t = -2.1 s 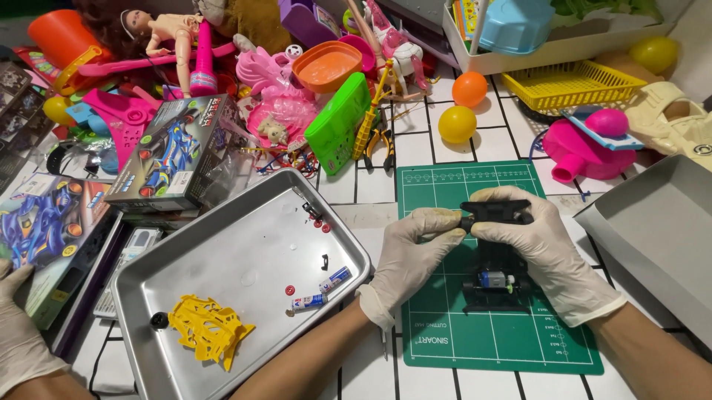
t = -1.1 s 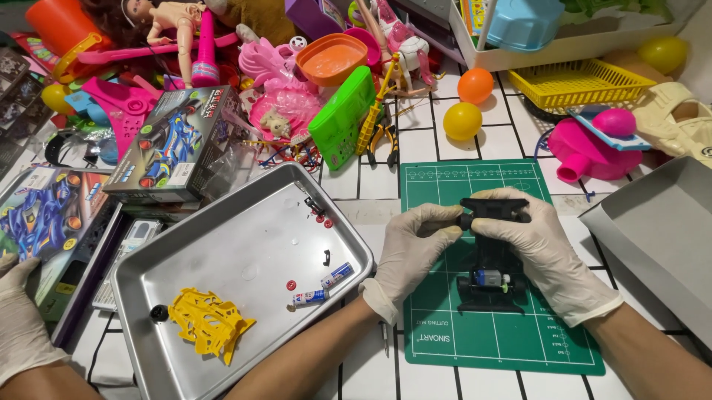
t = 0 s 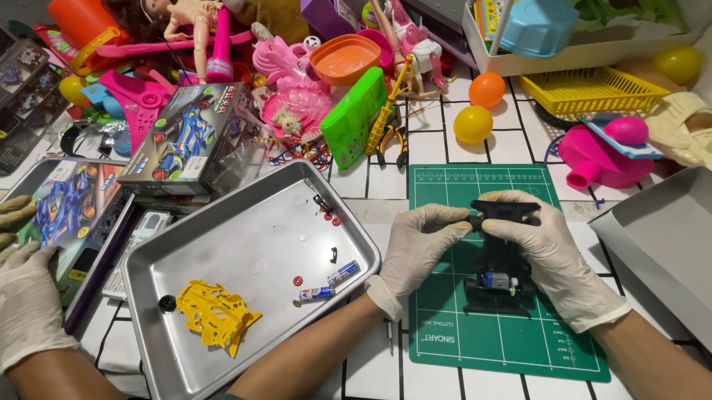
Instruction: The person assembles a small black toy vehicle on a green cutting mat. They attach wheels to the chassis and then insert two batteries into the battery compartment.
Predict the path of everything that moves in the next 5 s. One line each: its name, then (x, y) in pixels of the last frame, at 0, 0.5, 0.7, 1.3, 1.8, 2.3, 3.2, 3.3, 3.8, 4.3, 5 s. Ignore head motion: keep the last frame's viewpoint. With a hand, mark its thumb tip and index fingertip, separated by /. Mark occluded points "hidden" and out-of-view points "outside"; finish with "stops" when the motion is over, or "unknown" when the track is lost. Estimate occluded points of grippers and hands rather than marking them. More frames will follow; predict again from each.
black toy car chassis: (501, 258) (498, 256) (499, 256) (499, 260) (500, 263) (501, 262) (512, 270) stops
left hand: (470, 227)/(468, 214) (476, 225)/(469, 208) (476, 223)/(468, 206) (475, 225)/(468, 210) (475, 231)/(469, 212) (479, 227)/(472, 210) (479, 239)/(477, 226) (480, 239)/(478, 227) (481, 240)/(478, 232) (481, 249)/(478, 231) (479, 247)/(476, 231)
right hand: (483, 225)/(482, 199) (472, 223)/(485, 196) (472, 223)/(486, 198) (469, 228)/(483, 201) (468, 231)/(485, 208) (472, 230)/(484, 206) (489, 239)/(485, 211) (487, 240)/(486, 212) (489, 240)/(487, 212) (491, 242)/(490, 213) (486, 242)/(484, 221)

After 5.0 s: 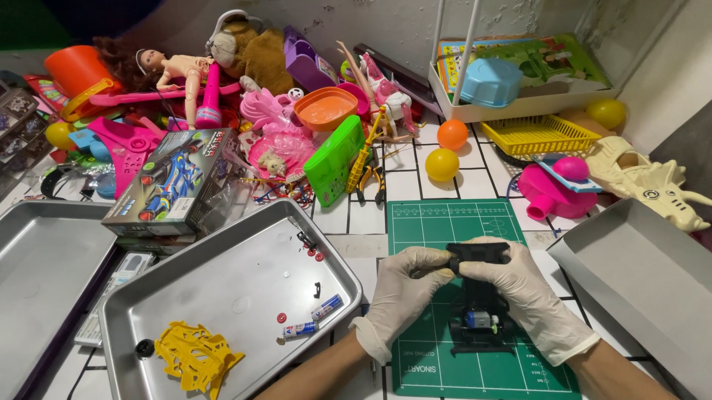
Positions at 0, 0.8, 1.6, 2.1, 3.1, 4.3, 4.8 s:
black toy car chassis: (481, 297) (476, 291) (468, 284) (450, 272) stops
left hand: (452, 273)/(449, 258) (452, 269)/(446, 249) (446, 252)/(444, 238) (432, 239)/(433, 233) (435, 244)/(436, 243) (428, 244)/(403, 218) (318, 300)/(316, 308)
right hand: (458, 269)/(456, 249) (461, 261)/(457, 238) (445, 254)/(452, 229) (465, 236)/(456, 231) (470, 250)/(464, 232) (464, 242)/(469, 225) (463, 250)/(462, 226)

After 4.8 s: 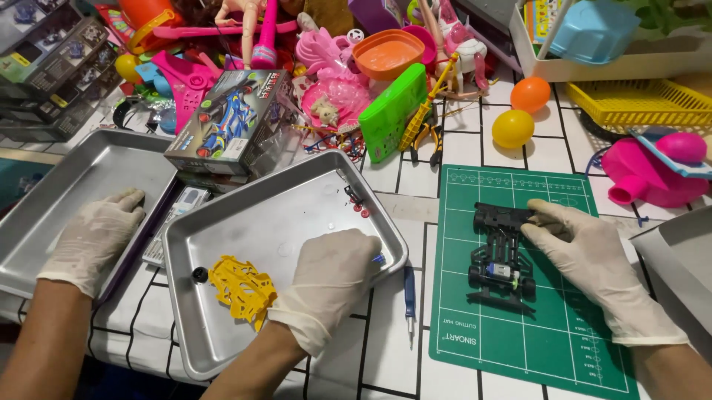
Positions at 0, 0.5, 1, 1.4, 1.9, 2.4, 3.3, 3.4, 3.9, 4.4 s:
black toy car chassis: (502, 254) (509, 253) (509, 253) (507, 251) (504, 255) (505, 244) (512, 241) (511, 240) stops
blue and white AA battery: (377, 260) (399, 232) (542, 221) (536, 231) (513, 236) (539, 235) (527, 225) (527, 223) (531, 219) (530, 228)
left hand: (362, 259)/(359, 267) (392, 238)/(384, 233) (529, 216)/(534, 188) (488, 234)/(488, 217) (488, 242)/(492, 211) (496, 232)/(479, 195) (504, 234)/(492, 212) (502, 239)/(488, 207) (505, 243)/(509, 224) (505, 239)/(499, 218)
right hand: (526, 229)/(529, 202) (549, 222)/(548, 194) (540, 233)/(537, 206) (532, 242)/(527, 222) (520, 241)/(513, 230) (540, 241)/(534, 225) (528, 234)/(521, 222) (531, 234)/(524, 219) (535, 233)/(529, 210) (535, 242)/(527, 223)

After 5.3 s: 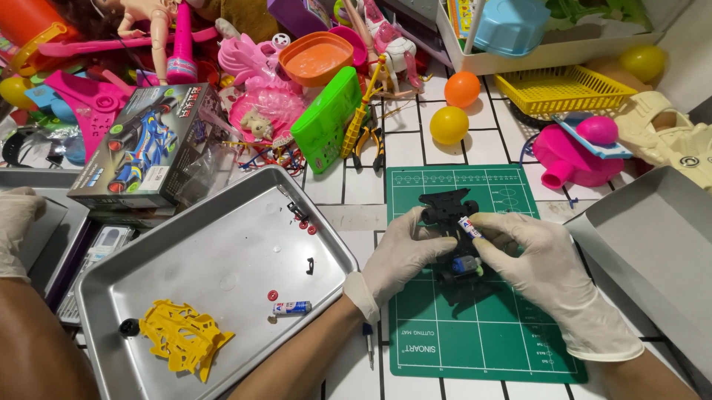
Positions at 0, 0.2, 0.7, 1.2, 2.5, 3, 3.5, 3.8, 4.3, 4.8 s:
blue and white AA battery: (471, 229) (473, 233) (475, 254) (475, 260) (457, 237) (457, 236) (454, 233) (455, 236) (481, 233) (468, 237)
left hand: (458, 240)/(455, 218) (454, 226)/(455, 221) (445, 230)/(444, 228) (450, 228)/(443, 229) (439, 228)/(433, 231) (437, 227)/(429, 231) (435, 226)/(429, 229) (438, 230)/(438, 226) (442, 233)/(442, 230) (443, 234)/(444, 228)
right hand: (475, 240)/(470, 220) (479, 242)/(471, 225) (488, 258)/(462, 230) (487, 263)/(460, 226) (461, 257)/(461, 242) (470, 255)/(458, 235) (469, 259)/(453, 231) (462, 264)/(455, 239) (493, 244)/(469, 205) (469, 251)/(464, 213)

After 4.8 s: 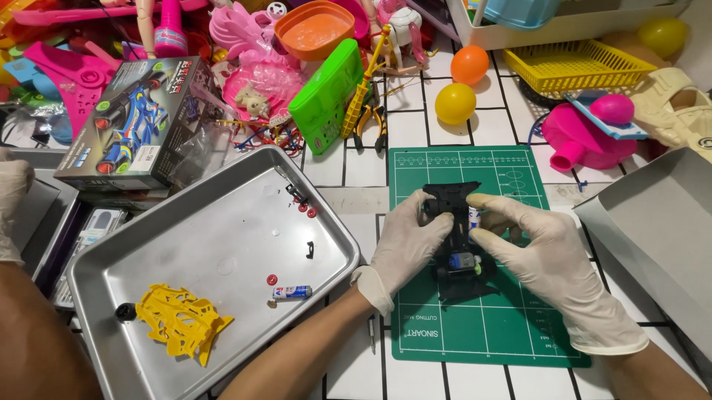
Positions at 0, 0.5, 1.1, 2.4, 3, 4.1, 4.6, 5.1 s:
blue and white AA battery: (474, 221) (470, 229) (469, 230) (464, 234) (469, 232) (468, 231) (469, 232) (473, 232)
left hand: (448, 218)/(449, 211) (450, 218)/(450, 213) (449, 218)/(452, 210) (449, 218)/(451, 217) (462, 219)/(461, 205) (469, 219)/(457, 202) (466, 218)/(456, 201) (468, 219)/(452, 197)
right hand: (475, 236)/(471, 196) (470, 233)/(469, 203) (468, 231)/(466, 201) (468, 233)/(466, 216) (471, 232)/(490, 184) (470, 234)/(498, 203) (470, 231)/(494, 177) (475, 228)/(488, 165)

